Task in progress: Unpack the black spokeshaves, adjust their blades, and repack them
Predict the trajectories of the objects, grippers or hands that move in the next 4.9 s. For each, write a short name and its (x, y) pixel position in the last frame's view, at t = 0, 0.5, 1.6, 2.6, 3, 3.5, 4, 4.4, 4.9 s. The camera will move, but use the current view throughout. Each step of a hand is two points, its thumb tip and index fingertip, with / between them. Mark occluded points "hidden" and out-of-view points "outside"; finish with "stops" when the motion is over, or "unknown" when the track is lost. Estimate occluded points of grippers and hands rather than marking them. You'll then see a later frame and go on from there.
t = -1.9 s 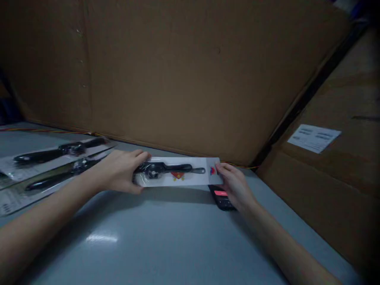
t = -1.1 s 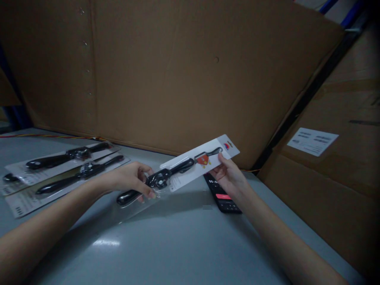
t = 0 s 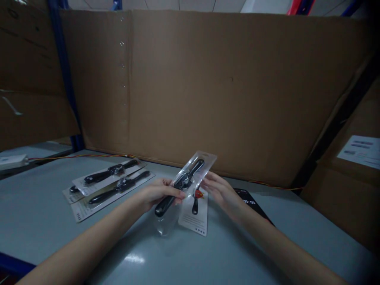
black spokeshave: (183, 183) (203, 193) (200, 199) (197, 195) (195, 194) (193, 188) stops
clear plastic blister: (185, 188) (203, 190) (174, 180) stops
left hand: (186, 197)/(182, 195) (199, 200)/(197, 193) (206, 205)/(201, 198) (194, 206)/(195, 206) (197, 203)/(196, 204) (195, 196)/(191, 194) stops
right hand: (203, 180)/(200, 173) (209, 185)/(206, 185) (206, 191)/(202, 182) (199, 203)/(204, 208) (203, 194)/(204, 197) (204, 197)/(199, 195) (208, 198)/(196, 196) (209, 195)/(197, 190) (207, 196)/(203, 196)

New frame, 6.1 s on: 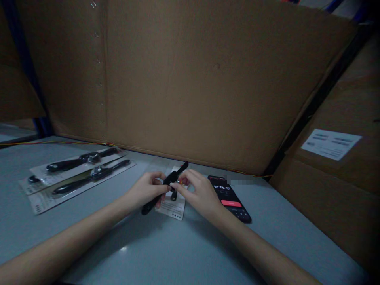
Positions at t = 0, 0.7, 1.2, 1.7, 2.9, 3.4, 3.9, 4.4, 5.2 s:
black spokeshave: (170, 180) (170, 181) (171, 183) (170, 183) (170, 188) (169, 186) (169, 189) (169, 187) (167, 177)
left hand: (173, 188)/(169, 186) (173, 189)/(168, 186) (172, 189)/(169, 187) (172, 189)/(169, 188) (169, 194)/(167, 193) (168, 192)/(166, 191) (167, 193)/(165, 193) (170, 194)/(169, 189) (168, 182)/(164, 181)
right hand: (177, 185)/(179, 182) (183, 187)/(173, 188) (180, 188)/(175, 188) (177, 188)/(176, 188) (177, 197)/(174, 199) (176, 190)/(173, 185) (178, 193)/(172, 193) (176, 190)/(172, 189) (196, 187)/(192, 185)

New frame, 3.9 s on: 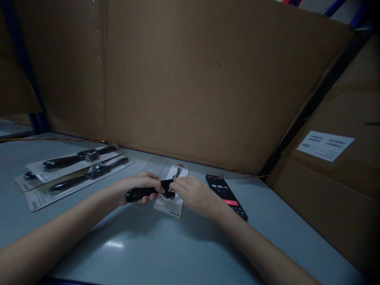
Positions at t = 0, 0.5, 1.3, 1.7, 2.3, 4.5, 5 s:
black spokeshave: (167, 187) (167, 185) (165, 176) (173, 176) (166, 185) (158, 209) (158, 209)
spokeshave blade and cap: hidden hidden hidden (175, 183) (185, 191) (193, 197) (193, 197)
black spokeshave: (87, 156) (87, 156) (87, 156) (87, 156) (87, 156) (99, 135) (156, 172)
printed backing card: (80, 161) (80, 161) (80, 161) (80, 161) (80, 161) (101, 134) (155, 163)
clear plastic blister: (84, 157) (84, 157) (84, 157) (84, 157) (84, 157) (100, 135) hidden
left hand: (165, 192)/(163, 191) (168, 193)/(168, 188) (166, 180)/(162, 180) (175, 183)/(171, 182) (170, 188)/(168, 185) (107, 143)/(98, 130) (155, 153)/(168, 168)
right hand: (176, 191)/(170, 191) (174, 188)/(170, 187) (193, 186)/(190, 183) (174, 181)/(178, 190) (187, 193)/(192, 200) (191, 173)/(195, 179) (193, 165)/(199, 150)

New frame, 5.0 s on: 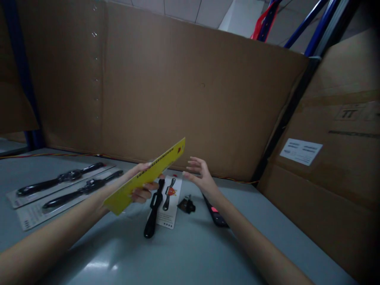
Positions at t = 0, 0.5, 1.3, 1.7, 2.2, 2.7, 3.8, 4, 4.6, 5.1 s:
black spokeshave: (148, 184) hidden hidden hidden hidden (128, 203) (161, 191) (158, 196) (141, 170) (140, 174)
printed backing card: (147, 176) (152, 194) (150, 194) (152, 193) (153, 193) (174, 183) (188, 171) (205, 166) (188, 187) (171, 198)
clear plastic blister: hidden hidden hidden hidden hidden (120, 210) (154, 199) (149, 203) (138, 177) (135, 182)
left hand: (149, 166)/(161, 179) (148, 178)/(163, 207) (146, 179)/(157, 207) (146, 180)/(168, 205) (146, 179)/(167, 205) (146, 177)/(165, 203) (160, 206)/(162, 205) (156, 207)/(158, 204) (147, 177)/(146, 177) (150, 179)/(148, 181)
right hand: (185, 175)/(190, 161) (191, 172)/(193, 168) (188, 178)/(190, 172) (192, 174)/(191, 173) (197, 173)/(199, 180) (210, 166)/(209, 171) (193, 170)/(193, 165) (210, 163)/(210, 160) (188, 179)/(195, 167) (171, 179)/(174, 179)

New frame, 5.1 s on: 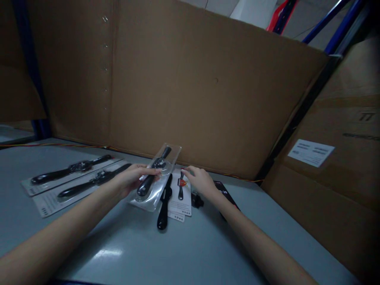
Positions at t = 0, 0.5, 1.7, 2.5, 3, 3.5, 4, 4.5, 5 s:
black spokeshave: (157, 167) (175, 183) (187, 183) (184, 179) (187, 182) (181, 180) stops
printed backing card: (181, 192) (188, 199) stops
clear plastic blister: (157, 174) (173, 184) (153, 181) stops
left hand: (163, 172)/(160, 174) (174, 182)/(174, 181) (183, 183)/(178, 182) (183, 187)/(187, 181) (184, 190)/(191, 179) (183, 186)/(184, 186) (181, 182)/(181, 182) stops
right hand: (181, 173)/(183, 173) (179, 176)/(175, 179) (188, 185)/(184, 177) (185, 183)/(189, 191) (188, 190)/(192, 193) (188, 184)/(185, 185) (192, 183)/(186, 182) (191, 187)/(183, 184) (195, 185)/(183, 181)

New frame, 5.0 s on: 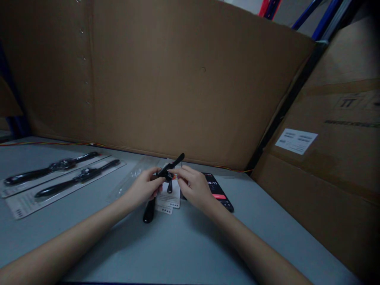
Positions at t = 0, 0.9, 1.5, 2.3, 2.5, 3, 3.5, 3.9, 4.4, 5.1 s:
black spokeshave: (166, 171) (167, 172) (166, 172) (166, 174) (166, 175) (166, 181) (166, 180) (166, 180) (164, 184) (161, 182)
left hand: (167, 179)/(167, 177) (167, 179)/(168, 178) (167, 180)/(168, 178) (168, 182)/(169, 179) (168, 182)/(169, 180) (169, 188)/(170, 187) (169, 186)/(168, 184) (167, 187)/(168, 184) (167, 189)/(167, 188) (164, 187)/(163, 187)
right hand: (180, 178)/(169, 175) (180, 179)/(172, 183) (172, 183)/(167, 179) (172, 182)/(170, 175) (172, 183)/(169, 180) (170, 189)/(171, 192) (170, 185)/(170, 180) (171, 185)/(172, 186) (171, 188)/(170, 190) (169, 191)/(163, 193)

